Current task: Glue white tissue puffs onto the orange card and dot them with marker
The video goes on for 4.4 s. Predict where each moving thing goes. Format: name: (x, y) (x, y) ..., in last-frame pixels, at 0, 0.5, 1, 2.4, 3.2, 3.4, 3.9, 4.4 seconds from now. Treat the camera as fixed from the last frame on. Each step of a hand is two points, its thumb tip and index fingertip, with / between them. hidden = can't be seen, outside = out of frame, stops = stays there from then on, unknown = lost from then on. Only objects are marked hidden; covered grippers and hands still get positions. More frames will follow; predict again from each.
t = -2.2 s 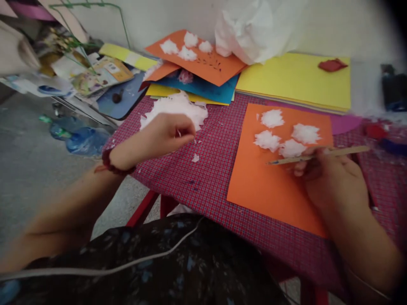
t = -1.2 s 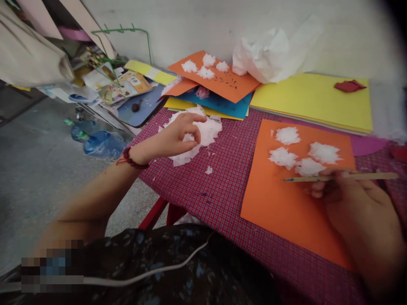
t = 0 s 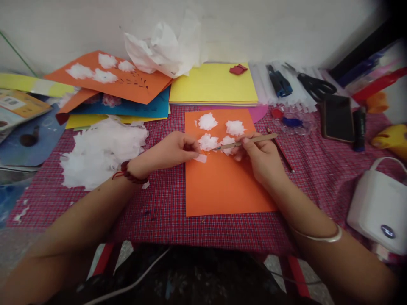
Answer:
wooden stick tool: (245, 142) (246, 142) (241, 141) (241, 148) (239, 151) (232, 168) (240, 156) (249, 148)
small white tissue piece: (201, 158) (202, 165) (203, 165) (208, 144) (207, 145) hidden hidden hidden
left hand: (199, 156)/(195, 158) (201, 163)/(198, 165) (202, 163)/(199, 165) (204, 145)/(203, 143) (203, 144)/(204, 138) (201, 147)/(209, 136) (209, 146)/(213, 149) (207, 143)/(207, 147)
right hand: (240, 136)/(238, 142) (241, 135)/(239, 142) (235, 135)/(233, 141) (236, 144)/(230, 147) (232, 153)/(223, 154) (227, 167)/(217, 168) (229, 156)/(224, 157) (235, 147)/(231, 150)

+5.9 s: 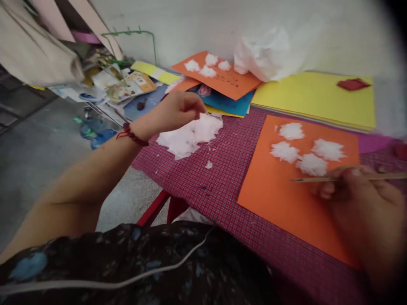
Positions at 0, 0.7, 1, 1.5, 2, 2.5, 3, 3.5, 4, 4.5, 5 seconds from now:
wooden stick tool: (350, 178) (334, 177) (344, 178) (342, 172) (333, 164) (355, 170) (319, 175) (302, 182) (333, 178) (340, 178) (346, 178)
small white tissue piece: hidden hidden (185, 137) (288, 126) (272, 144) (280, 156) (276, 151) (282, 150) hidden hidden hidden
left hand: (194, 113)/(204, 114) (174, 156)/(174, 159) (184, 145)/(178, 142) (282, 130)/(279, 131) (268, 151)/(270, 143) (273, 152)/(273, 152) (270, 146)/(273, 147) (277, 150)/(275, 148) (271, 147)/(273, 148) (205, 126)/(205, 127) (188, 153)/(186, 158)
right hand: (345, 166)/(335, 182) (324, 170)/(313, 180) (326, 168)/(314, 175) (334, 163)/(319, 166) (327, 158)/(314, 158) (344, 160)/(325, 160) (310, 171)/(297, 166) (295, 178)/(284, 171) (321, 174)/(307, 169) unknown

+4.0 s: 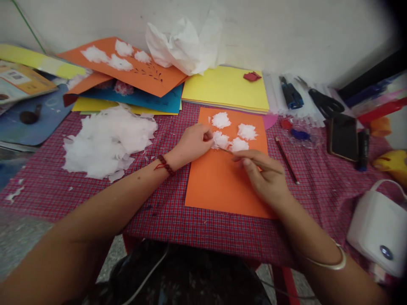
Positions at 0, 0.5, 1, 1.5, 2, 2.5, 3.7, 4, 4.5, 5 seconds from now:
wooden stick tool: (249, 160) (254, 158) (257, 156) (250, 151) (249, 147) (262, 148) (253, 153) (265, 148) (253, 156) (253, 157)
small white tissue piece: hidden hidden hidden (211, 134) (208, 138) (221, 149) (215, 141) hidden hidden hidden
left hand: (208, 142)/(209, 142) (119, 139)/(119, 141) (109, 179)/(109, 186) (206, 133)/(206, 133) (204, 138)/(205, 135) (214, 147)/(216, 151) (204, 138)/(210, 136) (205, 139)/(211, 134) (114, 156)/(116, 156) (119, 162)/(121, 166)

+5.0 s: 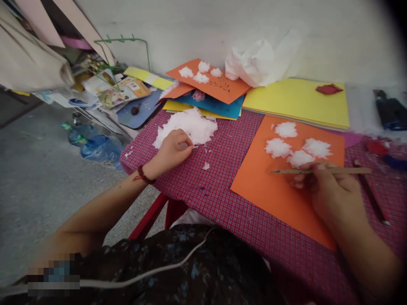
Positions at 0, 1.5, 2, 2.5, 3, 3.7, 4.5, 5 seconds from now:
wooden stick tool: (321, 171) (327, 164) (323, 165) (318, 167) (330, 172) (341, 168) (354, 168) (344, 169)
orange card with four tissue puffs: (291, 173) (291, 173) (291, 173) (291, 173) (293, 174) (297, 179) stops
left hand: (191, 146)/(190, 150) (271, 155)/(272, 153) (277, 153)/(274, 153) (270, 143)/(271, 144) (264, 138)/(267, 139) (272, 148)/(272, 151) (281, 155)/(273, 161) (198, 74)/(198, 87)
right hand: (310, 163)/(303, 169) (325, 156)/(314, 159) (319, 159)/(306, 160) (311, 163)/(299, 161) (320, 167)/(305, 165) (336, 159)/(317, 169) (349, 157)/(331, 165) (330, 162)/(324, 169)

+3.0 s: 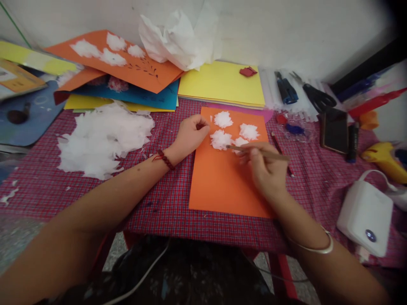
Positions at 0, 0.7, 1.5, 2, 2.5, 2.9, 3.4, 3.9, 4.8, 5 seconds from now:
wooden stick tool: (257, 152) (263, 147) (270, 145) (265, 146) (246, 156) (247, 154) (269, 141) (251, 154) (267, 152) (262, 157)
small white tissue piece: hidden hidden hidden hidden hidden (150, 102) (209, 131) (212, 141) (221, 152) (222, 153)
left hand: (206, 128)/(208, 129) (213, 138)/(213, 141) (221, 143)/(216, 150) (83, 51)/(94, 73) (132, 115)/(135, 114) (148, 106)/(144, 109) (205, 134)/(205, 127) (209, 143)/(206, 142) (221, 153)/(216, 154) (221, 153)/(218, 154)
right hand: (249, 149)/(240, 149) (257, 141)/(248, 151) (265, 136)/(256, 146) (256, 142)/(253, 149) (239, 151)/(239, 160) (242, 149)/(239, 158) (264, 134)/(253, 140) (248, 152)/(240, 153) (266, 148)/(254, 148) (261, 152)/(250, 155)

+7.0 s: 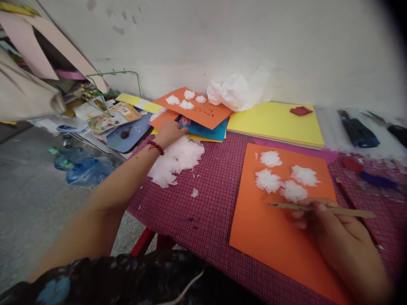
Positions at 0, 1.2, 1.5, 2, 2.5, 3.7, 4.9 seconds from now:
wooden stick tool: (321, 209) (307, 202) (313, 204) (317, 213) (305, 212) (320, 231) hidden
small white tissue piece: hidden (254, 189) (262, 188) (262, 189) (260, 183) hidden hidden
left hand: (187, 130)/(179, 135) (255, 187)/(255, 192) (258, 187)/(261, 189) (258, 186)/(261, 185) (263, 179)/(261, 180) (256, 179)/(260, 179) (194, 142)/(194, 144)
right hand: (309, 202)/(301, 209) (302, 201)/(292, 194) (308, 202)/(297, 195) (310, 207)/(300, 205) (300, 210)/(288, 206) (308, 225)/(294, 217) unknown

